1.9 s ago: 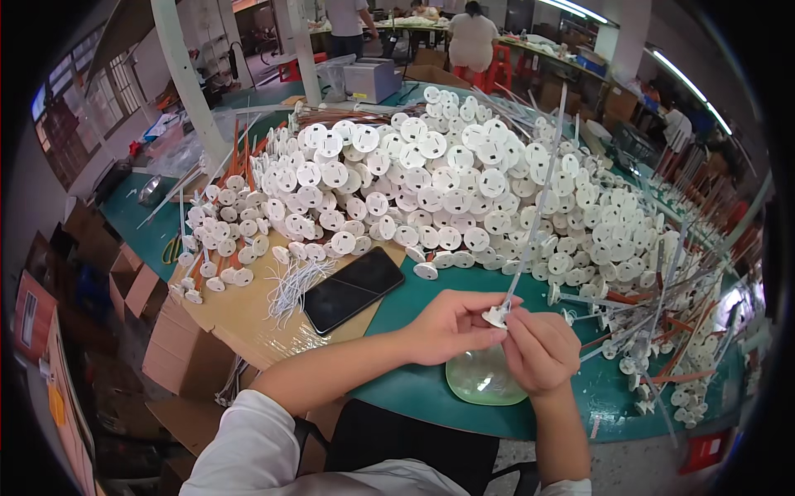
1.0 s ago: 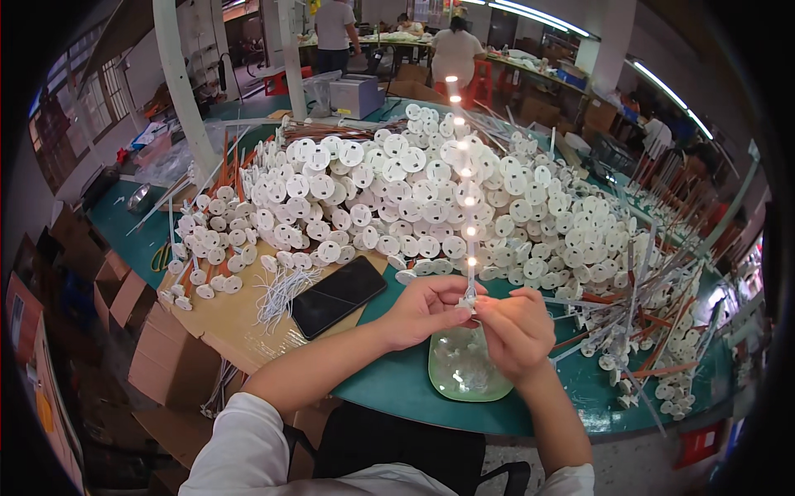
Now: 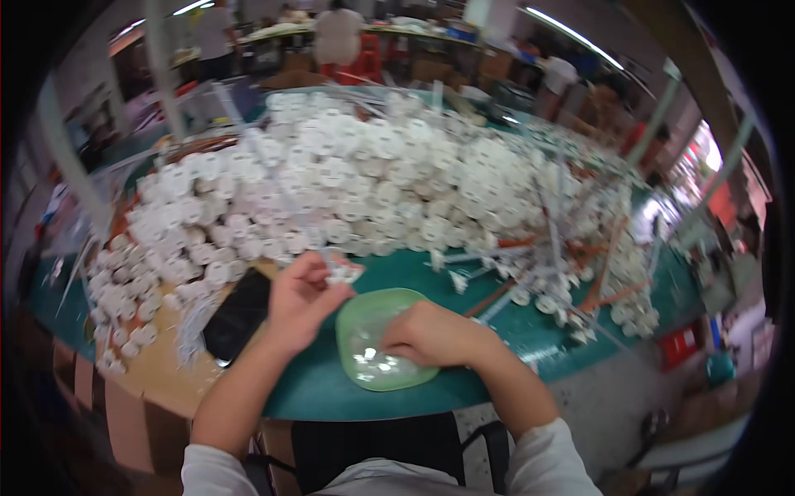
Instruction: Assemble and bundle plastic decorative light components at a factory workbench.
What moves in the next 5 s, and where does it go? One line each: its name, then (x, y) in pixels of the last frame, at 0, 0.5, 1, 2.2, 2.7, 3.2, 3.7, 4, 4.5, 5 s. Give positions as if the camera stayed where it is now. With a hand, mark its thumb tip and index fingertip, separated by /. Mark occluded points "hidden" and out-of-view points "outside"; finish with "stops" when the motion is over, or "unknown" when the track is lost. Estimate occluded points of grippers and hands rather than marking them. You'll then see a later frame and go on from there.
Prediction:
LED strip with round white base: (281, 188) (295, 199) (301, 197) (276, 224) (265, 459) outside outside outside outside (280, 494)
left hand: (343, 285)/(344, 263) (345, 296)/(342, 270) (357, 310)/(350, 279) (367, 319)/(360, 287) (371, 476)/(333, 434) outside outside outside outside outside/(384, 462)
right hand: (393, 355)/(389, 352) (385, 351)/(386, 343) (384, 359)/(387, 350) (407, 282)/(405, 269) (432, 404)/(433, 405) outside outside outside outside (394, 490)/(396, 489)

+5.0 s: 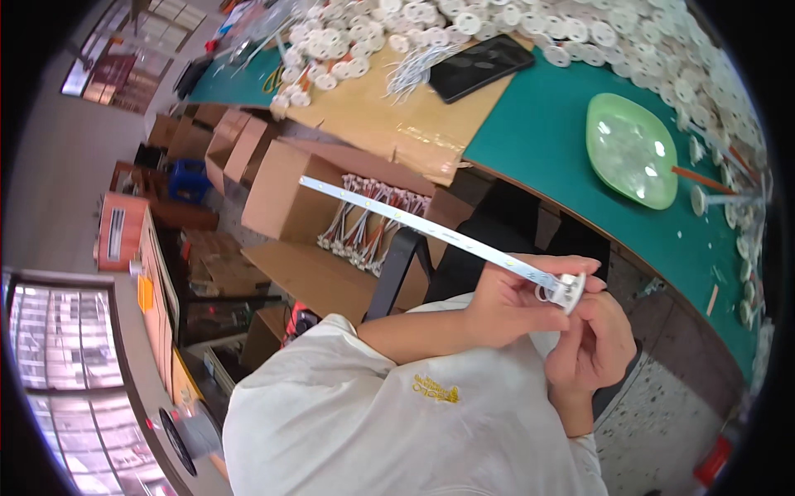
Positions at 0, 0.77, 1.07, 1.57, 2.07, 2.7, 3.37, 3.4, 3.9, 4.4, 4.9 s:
LED strip with round white base: (447, 236) (245, 49) (246, 50) hidden hidden hidden hidden hidden hidden hidden hidden
left hand: (556, 332)/(584, 261) (323, 11)/(310, 18) outside (522, 112)/(500, 128) (532, 120)/(510, 128) (529, 120)/(507, 127) (530, 123)/(511, 129) (532, 124)/(512, 130) (535, 130)/(516, 133) (535, 131)/(516, 134) (587, 334)/(623, 316)
right hand: (569, 307)/(577, 303) (717, 270)/(720, 270) (716, 266)/(717, 270) (731, 209)/(752, 210) unknown

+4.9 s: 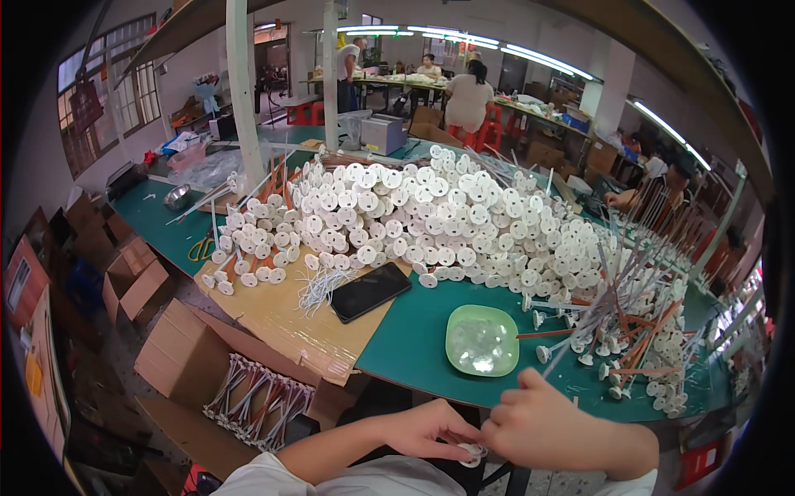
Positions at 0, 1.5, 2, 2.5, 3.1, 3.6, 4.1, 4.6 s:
LED strip with round white base: (558, 356) (484, 226) (482, 217) (438, 210) (432, 213) (433, 214) (427, 230) (419, 235)
left hand: (463, 461)/(485, 444) (482, 303)/(496, 290) (480, 311)/(498, 292) (475, 288)/(480, 267) (472, 287)/(474, 267) (477, 291)/(479, 271) (475, 301)/(484, 277) (469, 296)/(475, 272)
right hand: (499, 441)/(516, 434) (500, 302)/(499, 293) (494, 308)/(500, 298) (477, 367)/(467, 343) (475, 355)/(469, 348) (472, 335)/(473, 329) (484, 308)/(483, 299) (474, 313)/(476, 306)

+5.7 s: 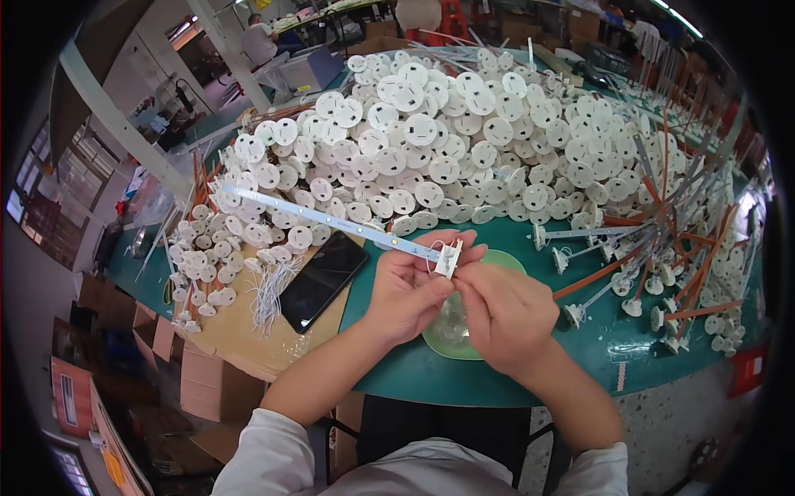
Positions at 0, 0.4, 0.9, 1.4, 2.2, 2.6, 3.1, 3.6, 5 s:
LED strip with round white base: (348, 226) (369, 196) (142, 250) hidden hidden hidden hidden hidden hidden
LED strip with round white base: (696, 311) (696, 311) (696, 311) (696, 311) (697, 289) (529, 150) (461, 144) (450, 164) (377, 223)
left hand: (445, 287)/(451, 231) (458, 279)/(462, 222) (180, 221)/(173, 207) (407, 204)/(394, 175) (442, 259)/(437, 255) (460, 309)/(466, 271) (455, 298)/(483, 287) (442, 294)/(473, 290) (434, 263)/(441, 237)
right hand: (469, 284)/(466, 279) (468, 273)/(468, 265) (462, 273)/(460, 271) (455, 302)/(454, 298) (664, 319)/(676, 310) (531, 298)/(522, 276) (472, 300)/(456, 284) (470, 303)/(448, 288) (473, 278)/(462, 265)

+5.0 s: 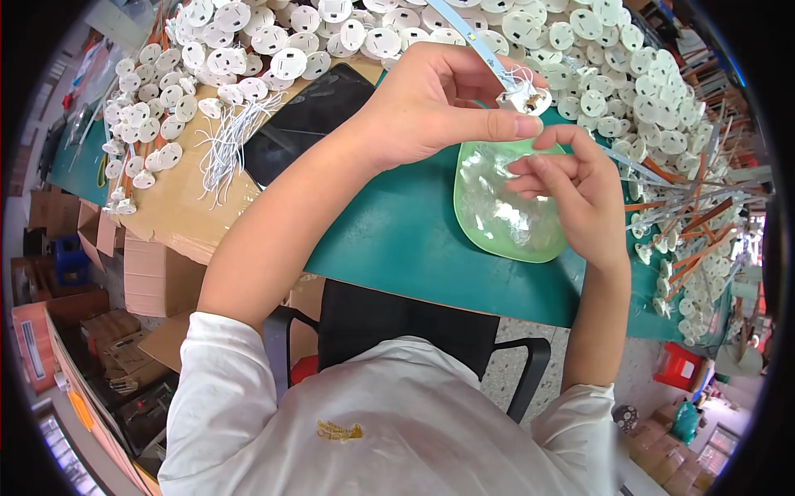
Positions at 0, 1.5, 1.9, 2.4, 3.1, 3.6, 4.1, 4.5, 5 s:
LED strip with round white base: (477, 43) (660, 133) (660, 122) (703, 149) hidden (62, 111) hidden hidden hidden
left hand: (530, 129)/(530, 101) (524, 198)/(539, 116) (522, 191)/(538, 106) (540, 194)/(540, 100) (135, 58)/(134, 49) (158, 15)/(142, 13) (459, 63)/(453, 62) (490, 114)/(471, 115) (482, 112)/(462, 113)
right hand: (536, 164)/(523, 144) (548, 181)/(557, 171) (547, 178)/(555, 166) (558, 176)/(572, 170) (513, 182)/(516, 178) (494, 187)/(497, 184) (471, 189)/(476, 183) (553, 180)/(562, 179) (636, 223)/(641, 201)

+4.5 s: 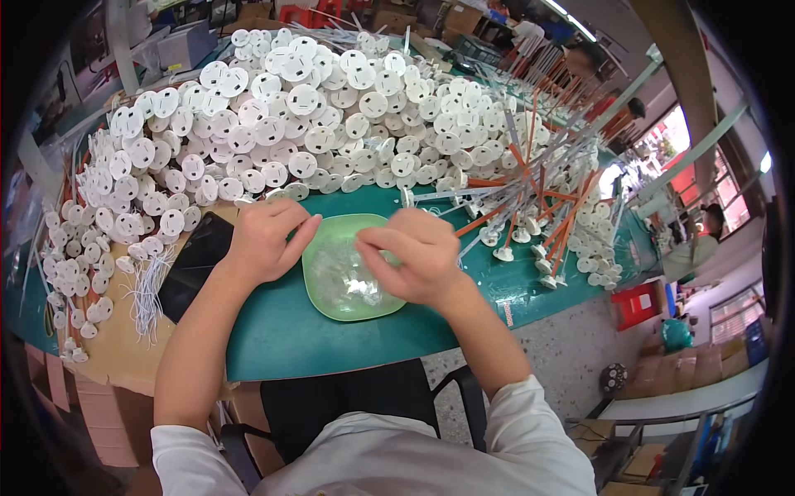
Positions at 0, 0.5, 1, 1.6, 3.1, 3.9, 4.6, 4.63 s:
LED strip with round white base: (473, 244) (479, 246) (471, 236) (299, 133) (331, 120) (267, 178) (259, 177) (259, 177)
left hand: (312, 219)/(300, 225) (308, 219)/(296, 225) (316, 210)/(304, 222) (315, 230)/(341, 217) (329, 250)/(335, 220) (306, 195)/(300, 174) (310, 202)/(306, 177) (312, 203)/(308, 179)
right hand: (366, 247)/(367, 244) (470, 236)/(463, 219) (418, 277)/(427, 257) (328, 250)/(314, 231) (354, 240)/(352, 231) (358, 291)/(346, 269) (358, 264)/(352, 266) (359, 262)/(353, 265)

